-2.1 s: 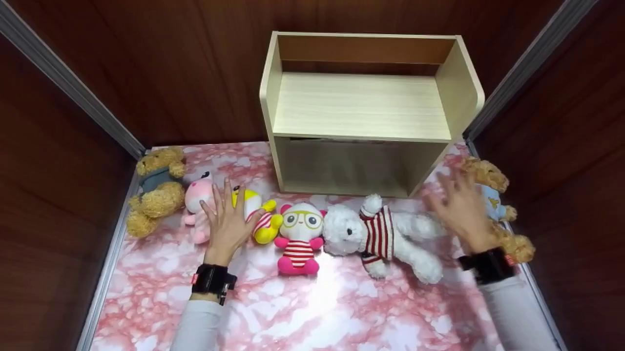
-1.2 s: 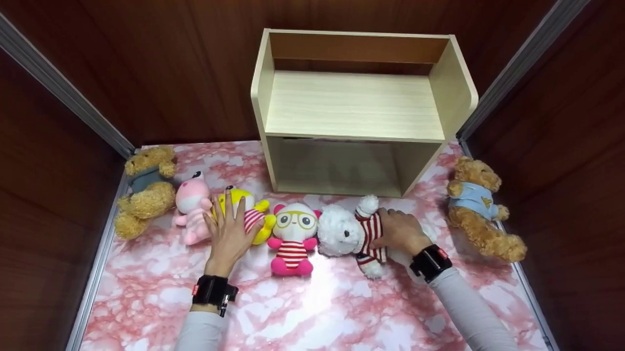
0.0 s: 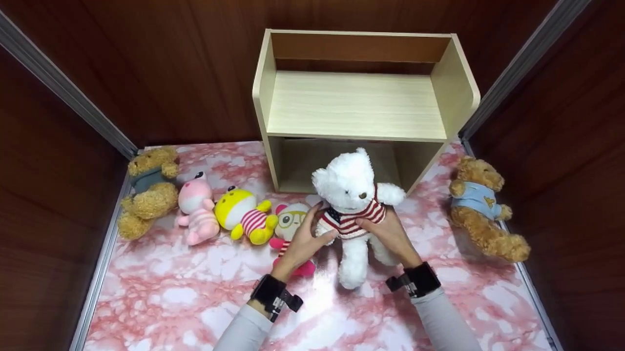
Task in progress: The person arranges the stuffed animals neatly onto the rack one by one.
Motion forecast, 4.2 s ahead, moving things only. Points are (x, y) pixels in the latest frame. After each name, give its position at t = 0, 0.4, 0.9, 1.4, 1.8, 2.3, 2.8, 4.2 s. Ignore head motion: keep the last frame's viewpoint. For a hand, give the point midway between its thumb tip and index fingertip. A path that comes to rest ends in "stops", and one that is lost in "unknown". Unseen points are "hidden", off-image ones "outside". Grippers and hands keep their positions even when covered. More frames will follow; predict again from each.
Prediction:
white teddy bear in striped sweater: (353, 216) (353, 210) (346, 209) (346, 208) (360, 194) (371, 171) (375, 154) (375, 154)
left hand: (333, 213) (345, 222) (335, 216) (335, 215) (324, 210) (324, 215) stops
right hand: (362, 210) (360, 204) (353, 215) (356, 210) (372, 193) (384, 170) (391, 151) (392, 152)

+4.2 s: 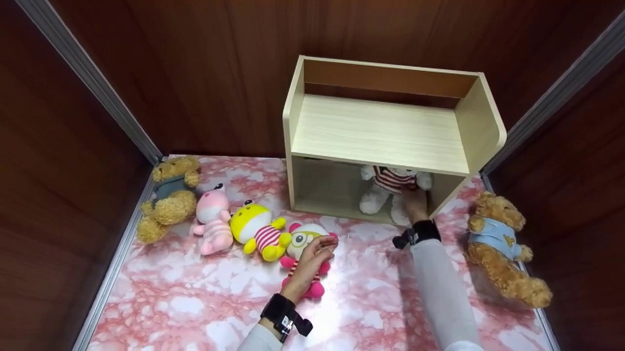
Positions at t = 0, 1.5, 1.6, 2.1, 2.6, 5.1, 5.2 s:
brown teddy bear in light blue shirt: (497, 244) (497, 244) (497, 244) (497, 240) (497, 242) hidden (417, 229)
left hand: (339, 241) (294, 227) (292, 228) (289, 228) (290, 228) (325, 213) (327, 213)
right hand: (410, 181) (499, 217) (504, 219) (500, 232) (494, 243) unknown

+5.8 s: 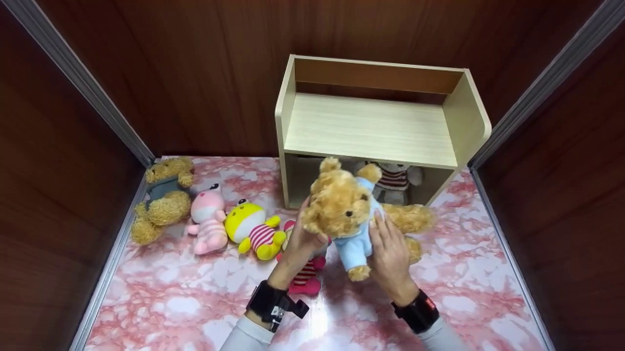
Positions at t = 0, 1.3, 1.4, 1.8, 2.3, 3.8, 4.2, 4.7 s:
brown teddy bear in light blue shirt: (359, 224) (324, 247) (324, 249) (328, 254) (339, 242) (348, 177) stops
left hand: (325, 211) (302, 207) unknown
right hand: (379, 228) (353, 234) (349, 239) (346, 256) (351, 238) (360, 169) (362, 169) (357, 178)

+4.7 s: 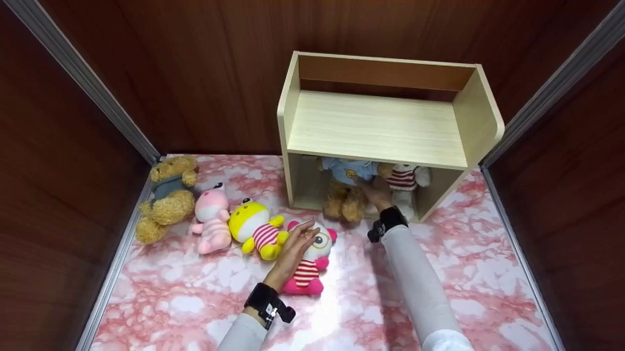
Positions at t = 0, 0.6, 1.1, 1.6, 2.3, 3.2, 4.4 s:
left hand: (317, 227) (329, 223) (344, 219) (353, 221) (329, 213) (249, 197) (179, 212)
right hand: (362, 177) (366, 194) (355, 209) (367, 208) (379, 209) (404, 216) (411, 229)

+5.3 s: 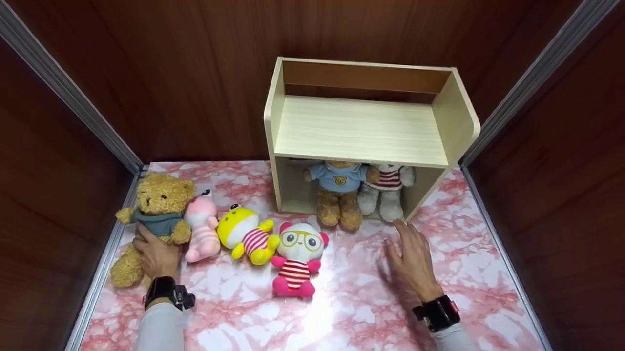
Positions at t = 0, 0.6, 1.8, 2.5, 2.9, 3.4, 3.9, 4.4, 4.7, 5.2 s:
golden teddy bear in gray-green shirt: (156, 225) (162, 212) (272, 214) (301, 226) (312, 231) (325, 241) (328, 233) (324, 230) (315, 226) (313, 230)
left hand: (161, 232) (172, 221) (274, 221) (302, 227) (308, 232) (296, 220) (317, 225) (316, 229) (307, 224) (305, 226)
right hand: (396, 228) (395, 226) (368, 216) (363, 214) (365, 213) (375, 212) (371, 192) (365, 187) (355, 202) (327, 224)

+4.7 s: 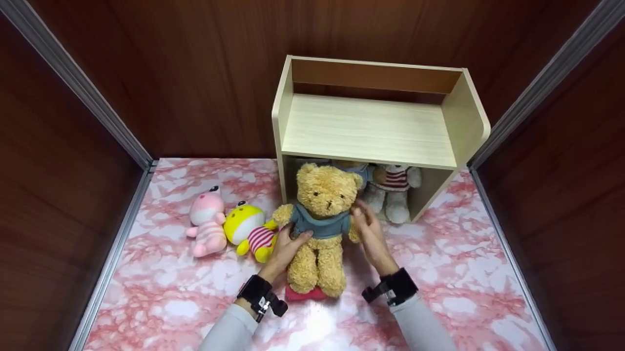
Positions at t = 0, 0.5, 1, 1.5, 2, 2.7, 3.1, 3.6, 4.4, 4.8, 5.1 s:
golden teddy bear in gray-green shirt: (320, 224) (318, 228) (328, 193) (320, 180) (315, 177) stops
left hand: (312, 223) (311, 225) (305, 227) (312, 231) (320, 242) (321, 230) (326, 205) (329, 198) (328, 192) (318, 202) (312, 209)
right hand: (361, 202) (332, 223) (340, 193) (328, 179) (322, 177) (336, 172) (345, 191) (339, 214) (343, 215) (345, 213) (354, 215)

